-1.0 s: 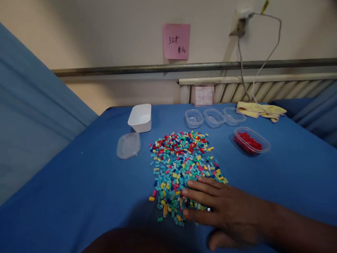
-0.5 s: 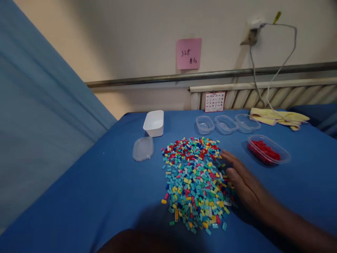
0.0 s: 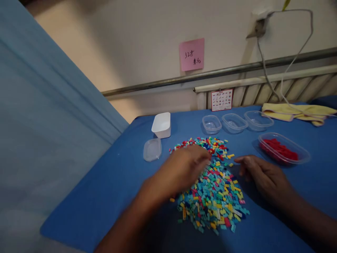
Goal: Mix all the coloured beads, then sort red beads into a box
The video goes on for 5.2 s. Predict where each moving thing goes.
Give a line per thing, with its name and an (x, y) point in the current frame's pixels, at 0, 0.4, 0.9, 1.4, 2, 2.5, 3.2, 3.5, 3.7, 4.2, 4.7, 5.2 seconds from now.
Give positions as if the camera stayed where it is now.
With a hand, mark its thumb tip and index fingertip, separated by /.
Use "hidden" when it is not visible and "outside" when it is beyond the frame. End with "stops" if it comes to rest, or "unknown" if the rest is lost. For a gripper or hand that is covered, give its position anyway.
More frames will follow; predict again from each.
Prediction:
small red bead piece: hidden hidden hidden hidden hidden hidden (241, 157) (249, 154) (248, 155) (246, 158) (215, 156) (220, 163)
left hand: (195, 158)/(198, 160) (179, 157)/(182, 159) (173, 153)/(176, 153) (175, 158)/(178, 161) (179, 161)/(179, 166) (186, 162)/(184, 166) (250, 158)/(240, 163) (250, 150)/(243, 153) (263, 135)/(259, 134) (254, 157)/(245, 157) (215, 155)/(214, 156) (220, 163)/(216, 161)
right hand: (244, 160)/(233, 162) (237, 165)/(233, 174) (234, 167)/(235, 179) (233, 169)/(231, 175) (233, 169)/(232, 177) (231, 171)/(228, 173) (245, 163)/(238, 156) (251, 159)/(251, 158) (241, 167)/(242, 169) (246, 161)/(244, 162) (219, 159)/(214, 153) (221, 164)/(217, 161)

